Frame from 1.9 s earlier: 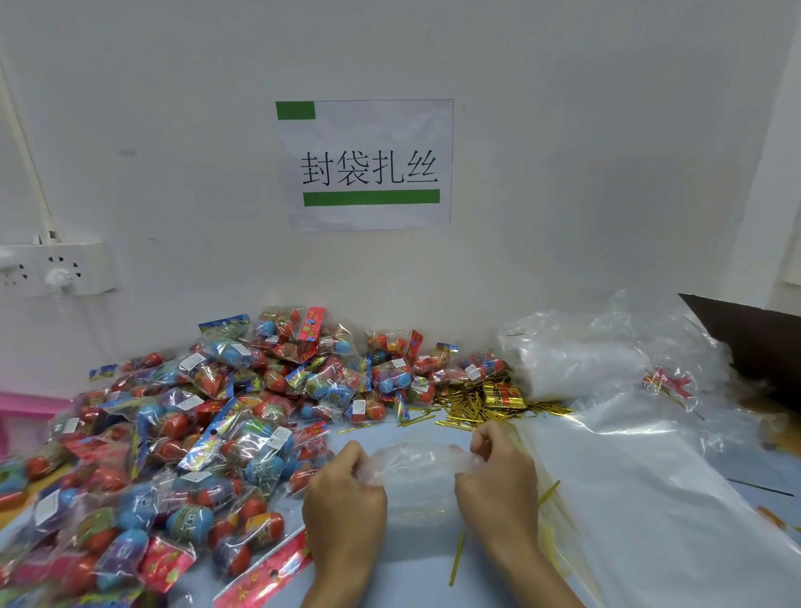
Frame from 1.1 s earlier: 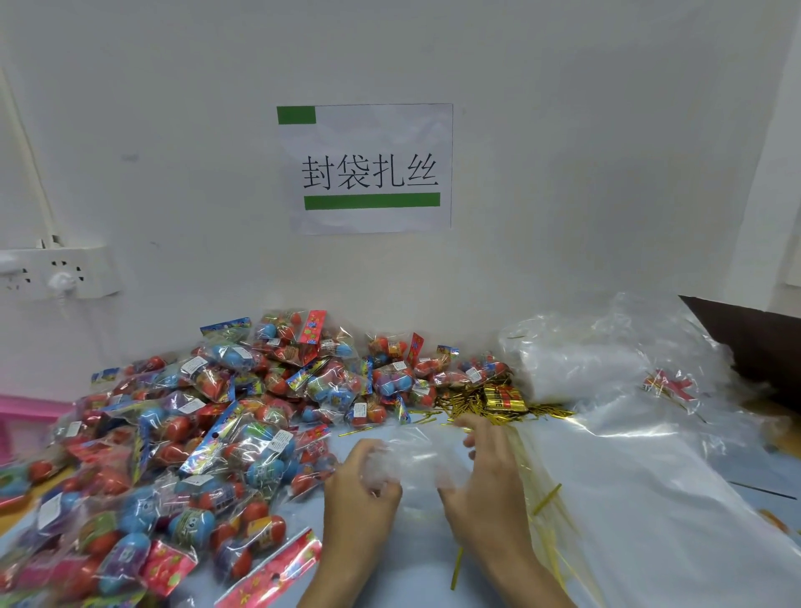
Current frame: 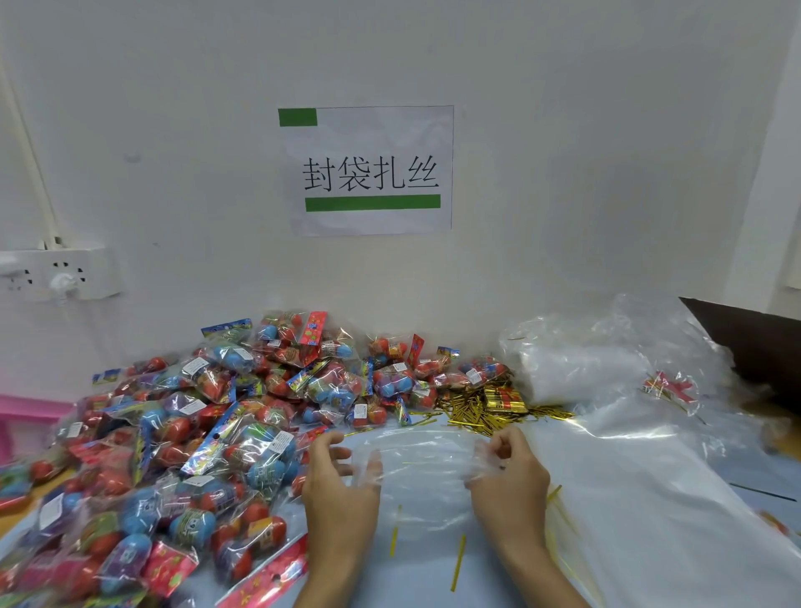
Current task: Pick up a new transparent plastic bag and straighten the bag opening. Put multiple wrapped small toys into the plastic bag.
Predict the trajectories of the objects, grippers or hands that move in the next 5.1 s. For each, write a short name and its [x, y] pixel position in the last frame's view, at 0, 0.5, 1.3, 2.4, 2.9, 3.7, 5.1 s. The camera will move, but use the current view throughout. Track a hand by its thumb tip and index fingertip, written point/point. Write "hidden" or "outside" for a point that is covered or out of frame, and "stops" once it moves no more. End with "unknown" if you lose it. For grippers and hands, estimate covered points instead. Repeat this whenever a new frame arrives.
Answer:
transparent plastic bag: [423, 479] [411, 444] [416, 445] [446, 436] stops
toy egg packet with blue header: [252, 456] [252, 456] [255, 447] [370, 422] [426, 443] [437, 454] [410, 470]
red and blue toy egg packet with red header: [302, 461] [302, 461] [302, 461] [302, 461] [302, 461] [329, 418] [400, 465]
left hand: [374, 447]/[350, 432] [385, 471]/[378, 435] [281, 472]/[259, 436] [343, 450]/[360, 425] [334, 452]/[347, 445] [320, 436]/[317, 409] [385, 458]/[374, 427]
right hand: [481, 448]/[488, 459] [431, 461]/[448, 410] [447, 463]/[460, 405] [438, 442]/[424, 436] [437, 440]/[433, 438] [441, 445]/[443, 445] [441, 433]/[405, 442]

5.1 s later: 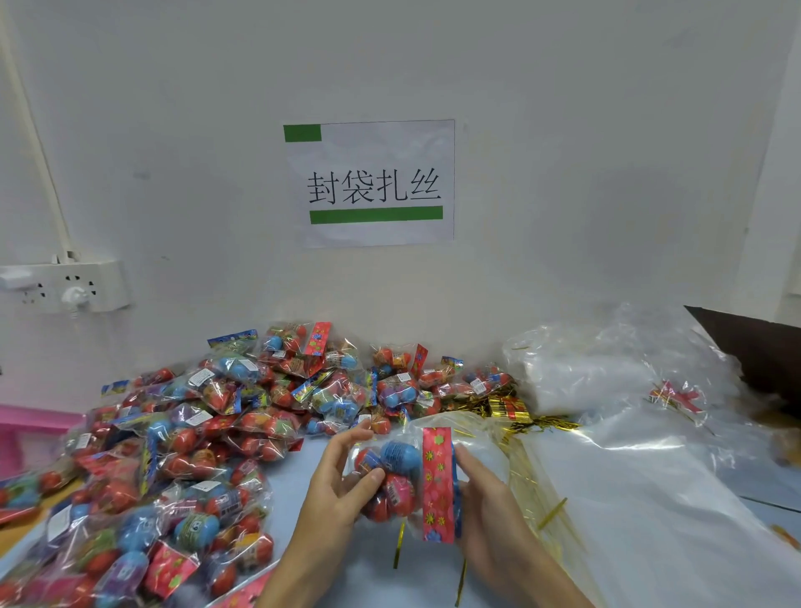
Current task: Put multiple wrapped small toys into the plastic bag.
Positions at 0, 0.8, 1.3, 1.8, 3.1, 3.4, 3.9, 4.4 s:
transparent plastic bag: [453, 441] [453, 441] [453, 441] [419, 457] [435, 404] [460, 386] [440, 394] [466, 417]
toy egg packet with blue header: [413, 483] [501, 422] [486, 433] [461, 486] [476, 459] [486, 437] [478, 448] [482, 444]
red and blue toy egg packet with red header: [400, 479] [517, 440] [509, 443] [468, 495] [488, 469] [497, 453] [491, 462] [497, 458]
left hand: [388, 470]/[377, 438] [395, 455]/[390, 417] [390, 446]/[390, 439] [382, 441]/[381, 454] [459, 476]/[461, 476] [448, 475]/[447, 477] [396, 438]/[398, 425] [426, 466]/[416, 442]
right hand: [444, 444]/[408, 453] [506, 429]/[503, 411] [497, 435]/[492, 420] [455, 491]/[463, 450] [460, 451]/[462, 444] [486, 436]/[482, 429] [473, 437]/[462, 425] [481, 430]/[475, 421]

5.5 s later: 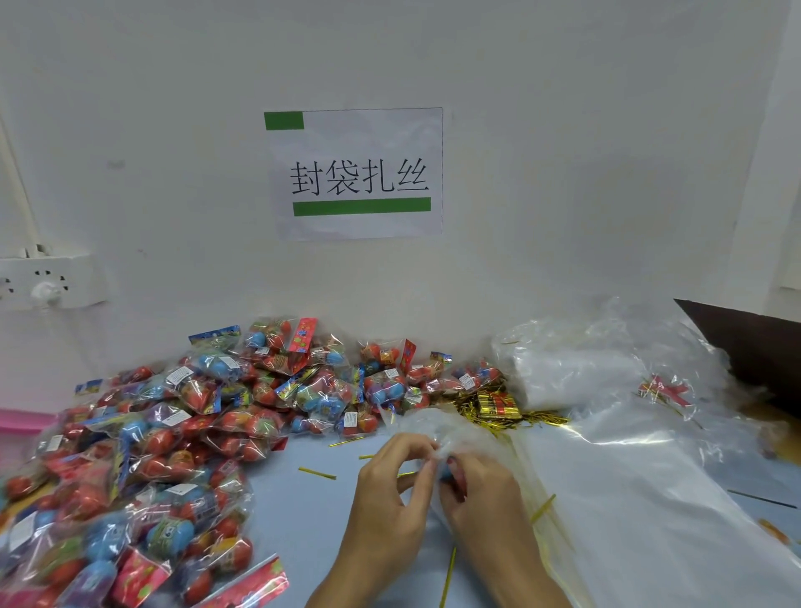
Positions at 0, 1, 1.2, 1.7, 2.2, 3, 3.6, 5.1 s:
transparent plastic bag: [451, 441] [463, 466] [466, 451] [449, 410] [414, 408] [409, 416] [384, 421] [381, 421]
toy egg packet with blue header: [456, 470] [463, 450] [467, 447] [449, 412] [410, 437] [431, 443] [398, 449] [380, 453]
red and blue toy egg packet with red header: [458, 478] [465, 459] [476, 460] [454, 421] [411, 445] [423, 441] [389, 443] [392, 457]
left hand: [435, 454]/[442, 460] [419, 458]/[411, 413] [410, 455]/[399, 463] [423, 450]/[404, 442] [412, 390]/[424, 381] [387, 364]/[394, 373] [353, 350]/[358, 358] [388, 356]/[393, 363]
right hand: [439, 473]/[435, 473] [451, 438]/[468, 452] [466, 436]/[478, 435] [441, 400]/[445, 400] [417, 406]/[411, 401] [422, 385]/[437, 410] [441, 400]/[444, 409] [389, 407]/[396, 428]

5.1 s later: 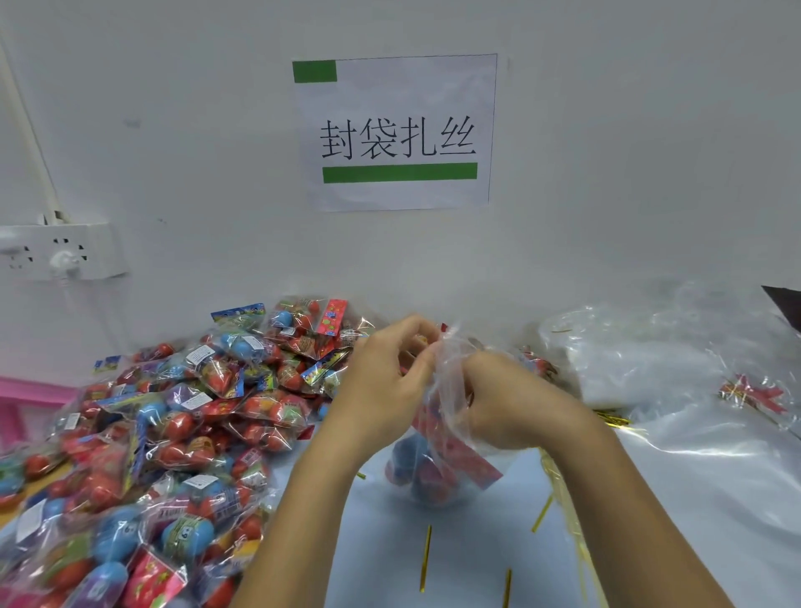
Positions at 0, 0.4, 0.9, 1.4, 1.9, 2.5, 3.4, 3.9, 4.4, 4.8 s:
transparent plastic bag: [444, 426] [443, 419] [427, 402] [430, 416] stops
toy egg packet with blue header: [428, 458] [432, 453] [428, 437] stops
red and blue toy egg packet with red header: [441, 461] [443, 451] [421, 429] stops
red toy egg packet with red header: [273, 409] [273, 409] [273, 409] [273, 409] [281, 405] [311, 343] [487, 306] [445, 317] [438, 316] [439, 311]
red toy egg packet with red header: [267, 435] [267, 435] [273, 433] [278, 431] [283, 430] [338, 386] [366, 350] [421, 346] [427, 345] [443, 341]
left hand: [438, 342]/[443, 351] [418, 333]/[424, 346] [285, 337]/[305, 325] [274, 444]/[293, 386] [271, 432]/[277, 383] [319, 362]/[304, 324] [344, 314]/[360, 325] [384, 325]/[406, 325] [421, 319]/[405, 315] [409, 313]/[405, 306]
right hand: [435, 402]/[444, 426] [460, 384]/[482, 417] [474, 330]/[459, 327] [470, 331]/[452, 327] [467, 331]/[450, 326] [452, 342]/[437, 336] [490, 290]/[486, 305] [454, 302]/[450, 321] [438, 304]/[438, 325] [453, 303]/[453, 303]

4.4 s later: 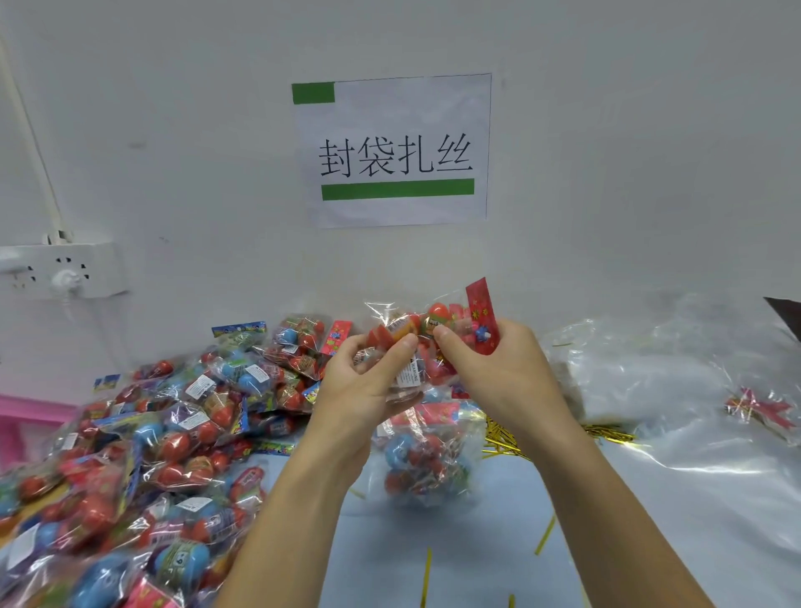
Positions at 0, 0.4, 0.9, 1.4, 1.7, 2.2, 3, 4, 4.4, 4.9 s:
transparent plastic bag: [425, 451] [425, 451] [425, 451] [425, 451] [425, 451] [428, 440] [429, 446] [441, 456] [442, 470] [438, 470]
toy egg packet with blue header: [425, 460] [425, 460] [425, 460] [425, 460] [425, 460] [430, 461] [425, 469] [432, 484] [436, 490] [433, 493]
red and blue toy egg packet with red header: [419, 449] [419, 449] [419, 449] [419, 449] [419, 449] [421, 452] [424, 462] [435, 479] stops
red toy egg packet with red header: [432, 336] [432, 332] [437, 345] [432, 349] [454, 352] [486, 369] [503, 354] [527, 304] [478, 351] [472, 378]
red toy egg packet with red header: [423, 364] [439, 359] [446, 377] [440, 382] [461, 383] [488, 396] [505, 385] [514, 332] [480, 376] [465, 401]
left hand: [417, 338]/[402, 332] [405, 332]/[402, 323] [411, 350]/[421, 343] [404, 323]/[410, 323] [398, 327]/[399, 324] [400, 439]/[408, 376] [393, 401]/[396, 363] [451, 423]/[453, 424] [464, 424]/[458, 417] [409, 367]/[425, 356]
right hand: [435, 321]/[434, 343] [449, 321]/[450, 319] [433, 348]/[427, 340] [413, 355]/[412, 344] [444, 350]/[445, 346] [471, 367]/[475, 364] [482, 350]/[485, 343] [509, 303]/[513, 293] [467, 373]/[470, 333] [469, 399]/[465, 370]

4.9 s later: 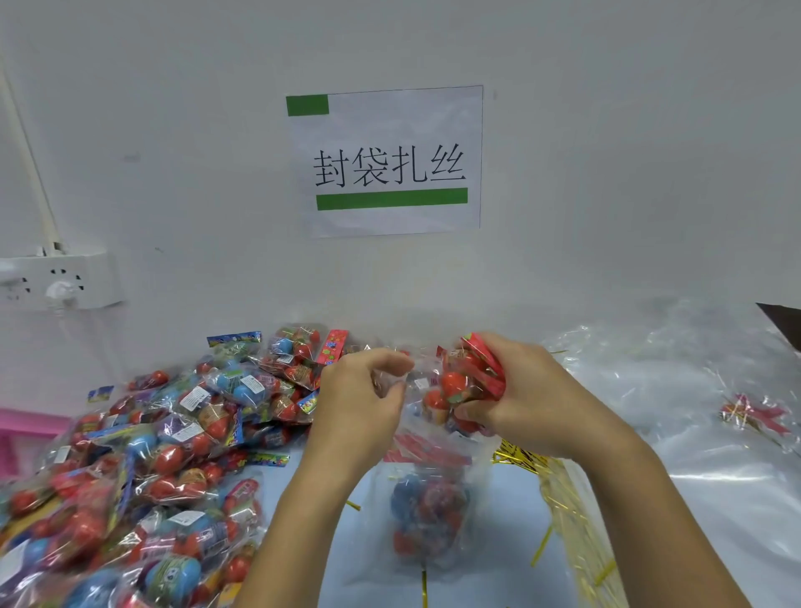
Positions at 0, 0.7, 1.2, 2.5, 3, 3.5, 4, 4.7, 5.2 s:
transparent plastic bag: [428, 483] [419, 498] [415, 502] [415, 497] [424, 502] [397, 501] [392, 500] [379, 500] [382, 488]
toy egg packet with blue header: [427, 504] [412, 529] [407, 539] [394, 538] [403, 532] [385, 549] [368, 557] [350, 546] [343, 515]
red and blue toy egg packet with red header: [429, 495] [418, 523] [415, 533] [407, 547] [409, 544] [395, 553] [385, 556] [362, 555] [350, 533]
red toy egg packet with red header: [463, 389] [438, 410] [433, 414] [438, 421] [446, 433] [411, 434] [412, 449] [400, 449] [398, 449]
red toy egg packet with red header: [457, 411] [438, 441] [433, 445] [443, 459] [450, 468] [415, 466] [414, 487] [397, 487] [396, 484]
left hand: [403, 377]/[419, 366] [414, 372]/[448, 343] [408, 367]/[419, 418] [374, 466]/[393, 476] [392, 479]/[387, 399] [404, 388]/[409, 394] [396, 406]/[403, 356] [396, 365]/[418, 379] [394, 341]/[382, 368]
right hand: [463, 409]/[457, 380] [434, 433]/[450, 425] [419, 430]/[439, 416] [428, 432]/[429, 404] [426, 445]/[451, 426] [409, 440]/[442, 446] [402, 463]/[418, 447] [383, 473]/[400, 453] [387, 452]/[403, 451]

